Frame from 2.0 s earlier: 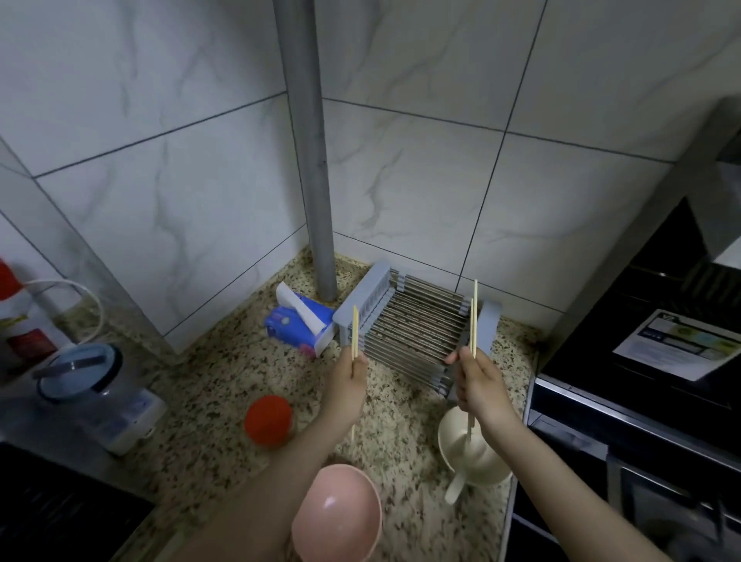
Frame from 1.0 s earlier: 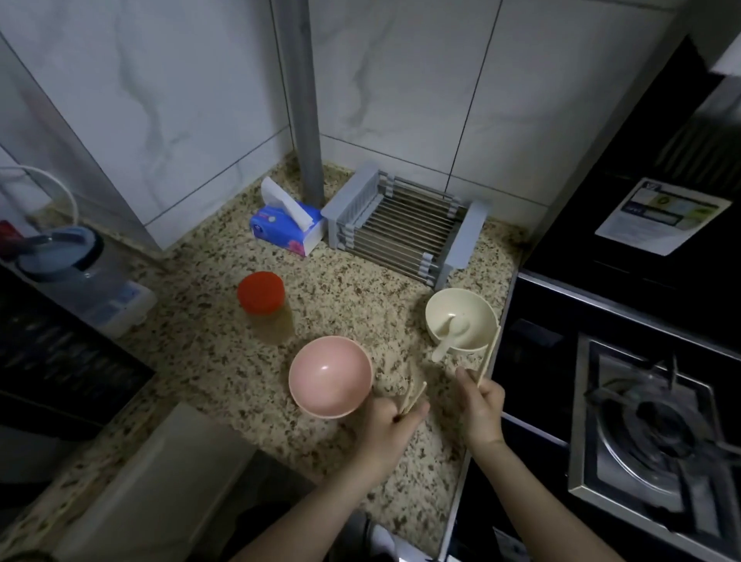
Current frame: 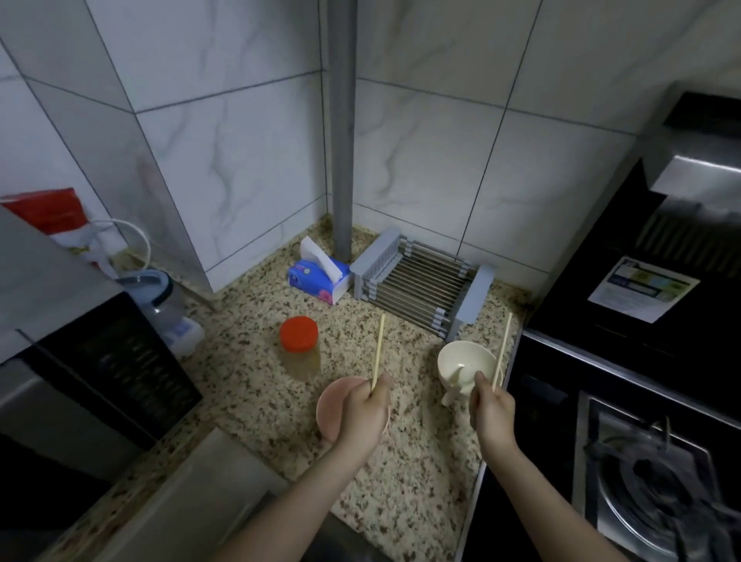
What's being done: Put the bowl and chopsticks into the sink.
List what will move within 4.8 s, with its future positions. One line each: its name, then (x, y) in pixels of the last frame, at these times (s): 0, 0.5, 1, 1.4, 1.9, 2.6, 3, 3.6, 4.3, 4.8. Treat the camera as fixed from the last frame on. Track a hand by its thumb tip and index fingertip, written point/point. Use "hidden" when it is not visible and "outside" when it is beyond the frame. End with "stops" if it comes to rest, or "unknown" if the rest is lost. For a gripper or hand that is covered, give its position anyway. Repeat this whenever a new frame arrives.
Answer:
pink bowl: (343, 408) (343, 408) (357, 412) (391, 381) (456, 401) outside outside hidden hidden outside
cream bowl with spoon: (467, 366) (467, 366) (468, 371) (480, 364) (589, 404) outside hidden hidden hidden hidden
pair of wooden chopsticks: (377, 362) (319, 382) (326, 398) (365, 367) (429, 373) outside outside hidden outside outside
pair of wooden chopsticks: (501, 355) (499, 370) (502, 371) (514, 358) (652, 408) outside hidden hidden hidden hidden
left hand: (387, 372)/(379, 406) (322, 410)/(330, 420) (325, 412)/(326, 428) (358, 384)/(357, 404) (418, 393)/(418, 412) outside outside unknown
right hand: (477, 375)/(477, 403) (482, 398)/(474, 416) (483, 390)/(481, 405) (497, 396)/(497, 401) (618, 456)/(615, 462) outside unknown

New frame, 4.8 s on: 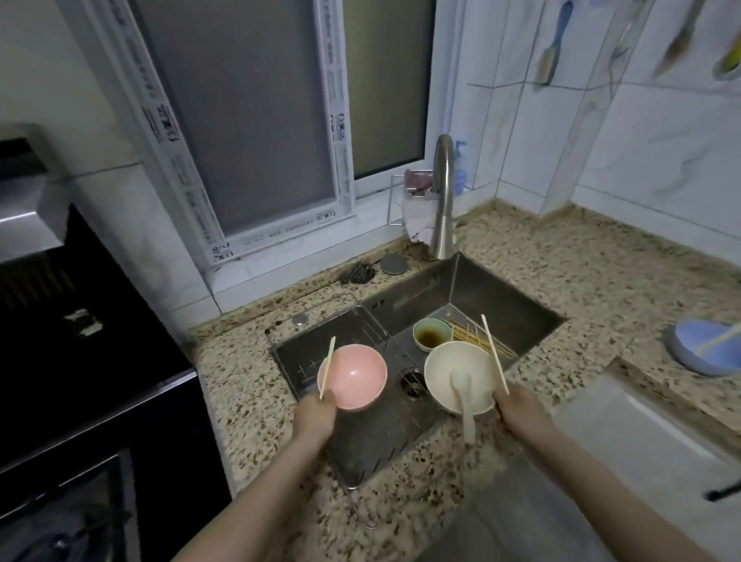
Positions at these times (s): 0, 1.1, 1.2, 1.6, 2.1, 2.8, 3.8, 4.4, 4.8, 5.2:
pink bowl: (353, 377) (333, 357) (326, 361) (321, 363) (312, 354) hidden hidden hidden hidden hidden
cream bowl with spoon: (462, 378) (409, 326) (404, 326) (391, 330) (349, 335) (317, 356) stops
pair of wooden chopsticks: (326, 371) (317, 367) (311, 370) (308, 383) (292, 359) (265, 379) (322, 364) (320, 367) (325, 366) (329, 368)
pair of wooden chopsticks: (496, 357) (434, 315) (429, 314) (417, 317) (372, 319) (337, 339) (326, 358) (324, 368) (330, 367) (332, 368)
left hand: (327, 389)/(327, 403) (330, 351)/(331, 358) (331, 356)/(323, 363) (326, 357)/(318, 368) (303, 366)/(311, 365) (274, 378)/(285, 379) (332, 355)/(335, 351) (287, 340)/(308, 346) (311, 346)/(319, 345) (299, 356)/(301, 354)
right hand: (494, 386)/(481, 398) (437, 336)/(436, 346) (433, 338)/(431, 345) (420, 339)/(419, 347) (378, 341)/(375, 350) (340, 357)/(337, 360) (338, 380)/(340, 384) (340, 384)/(346, 393) (346, 385)/(352, 392) (371, 338)/(359, 353)

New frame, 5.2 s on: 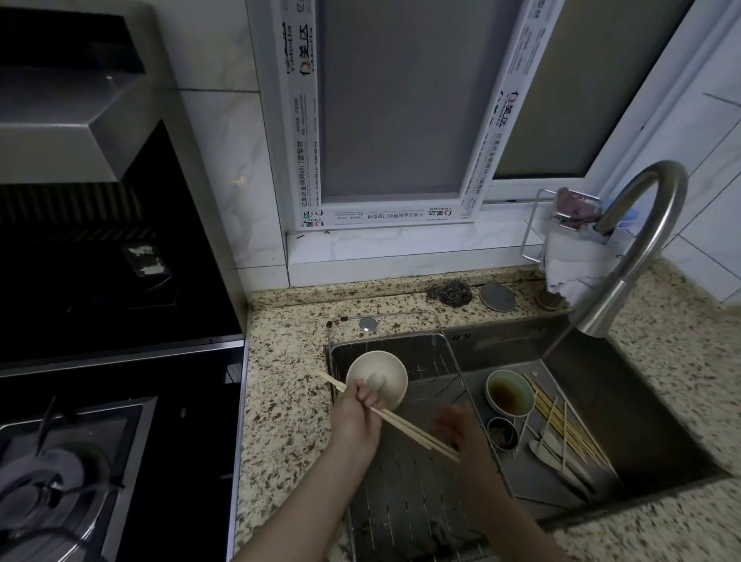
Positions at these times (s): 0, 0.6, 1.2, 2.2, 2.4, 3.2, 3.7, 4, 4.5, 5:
pair of wooden chopsticks: (388, 416) (379, 408) (391, 417) (444, 417) (439, 433) (412, 455) (391, 442) stops
pair of wooden chopsticks: (391, 417) (383, 410) (392, 418) (446, 417) (442, 433) (412, 455) (391, 445) stops
left hand: (356, 383)/(361, 385) (354, 378)/(360, 385) (393, 381)/(396, 390) (350, 384)/(364, 381) (353, 388)/(366, 386) (354, 388)/(370, 385) (340, 389)/(357, 387) (344, 385)/(360, 385) (350, 385)/(366, 385) (385, 374)/(401, 375)
right hand: (454, 403)/(432, 415) (416, 425)/(401, 443) (394, 438)/(390, 447) (446, 442)/(443, 445) (443, 459)/(439, 467) (435, 474)/(431, 477) (448, 493)/(433, 462) (453, 495)/(433, 459) (441, 486)/(422, 457) (440, 423)/(432, 413)

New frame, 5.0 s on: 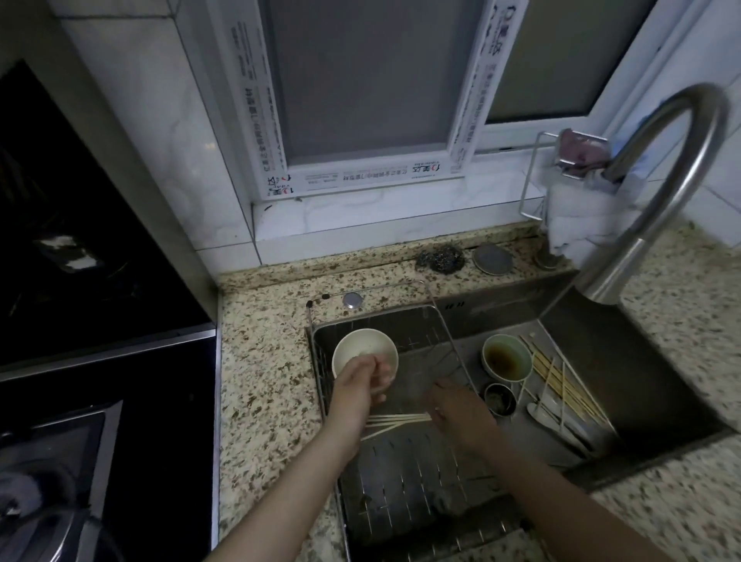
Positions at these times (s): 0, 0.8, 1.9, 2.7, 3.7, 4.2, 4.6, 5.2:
left hand: (369, 360)/(387, 360) outside outside outside outside outside outside unknown
right hand: (434, 403)/(424, 392) outside unknown

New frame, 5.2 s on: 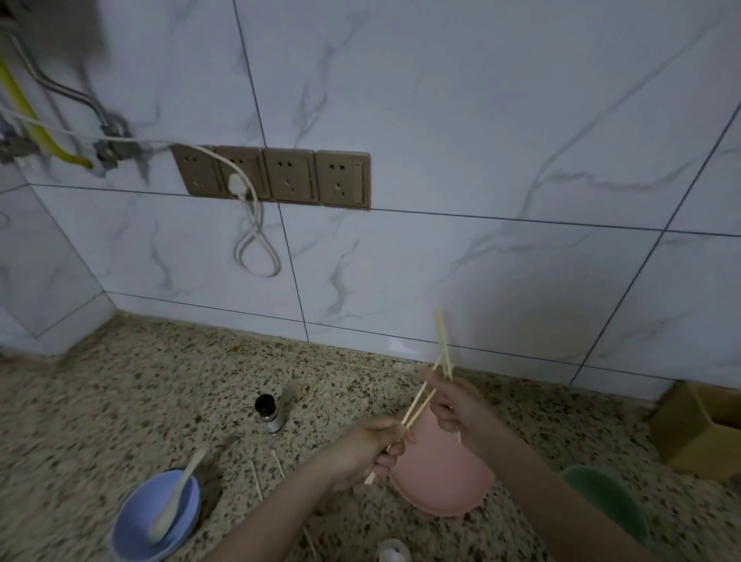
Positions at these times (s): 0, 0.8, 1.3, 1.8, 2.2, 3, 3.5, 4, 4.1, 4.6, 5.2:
pair of wooden chopsticks: (406, 419) (343, 439) (343, 393) (283, 424) (264, 451) (269, 472) (263, 489) (285, 434) (306, 420) (496, 427) (631, 462)
pair of wooden chopsticks: (446, 357) (364, 437) (349, 392) (283, 424) (264, 451) (270, 472) (265, 488) (286, 434) (307, 419) (496, 427) (630, 462)
pair of wooden chopsticks: (273, 484) (273, 484) (273, 484) (273, 484) (273, 484) (273, 484) (268, 495) (287, 434) (308, 419) (496, 426) (630, 462)
left hand: (402, 426)/(410, 442) (329, 445)/(351, 454) (260, 351)/(307, 371) (216, 363)/(250, 391) (227, 415)/(218, 411) (145, 471)/(165, 467) (114, 486)/(133, 483) (167, 455)/(188, 454) (204, 442)/(220, 445) (377, 429)/(393, 432) (430, 457)/(422, 458)
right hand: (422, 374)/(421, 384) (385, 426)/(397, 424) (354, 423)/(364, 451) (340, 478)/(355, 508) (270, 467)/(285, 495) (266, 501)/(278, 511) (269, 516)/(276, 519) (280, 465)/(276, 493) (301, 446)/(294, 474) (471, 451)/(483, 477) (623, 496)/(624, 495)

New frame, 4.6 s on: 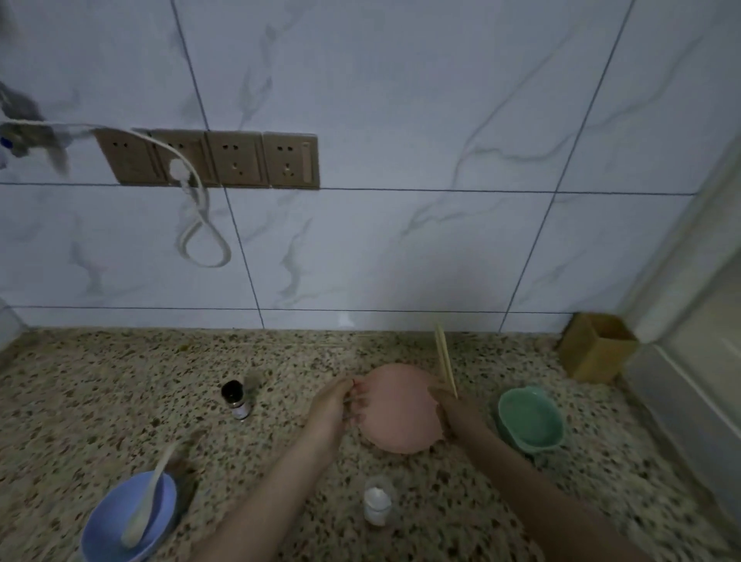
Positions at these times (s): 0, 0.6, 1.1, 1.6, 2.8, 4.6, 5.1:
pink plate: (399, 408) (399, 408) (394, 412) (390, 394) outside hidden hidden
green bowl with handles: (530, 419) (530, 419) (527, 421) (514, 402) outside hidden hidden
pair of wooden chopsticks: (447, 364) (547, 376) (550, 396) (535, 380) (104, 548) hidden hidden
pair of wooden chopsticks: (447, 364) (547, 376) (550, 396) (535, 380) (104, 548) hidden hidden
pair of wooden chopsticks: (447, 364) (547, 376) (549, 396) (534, 381) (101, 552) hidden hidden
left hand: (349, 383)/(364, 382) (395, 406)/(388, 409) (360, 428)/(358, 425) (359, 418)/(362, 417) outside unknown
right hand: (430, 387)/(442, 404) (544, 401)/(544, 402) (552, 420)/(556, 424) (536, 409)/(532, 422) outside unknown

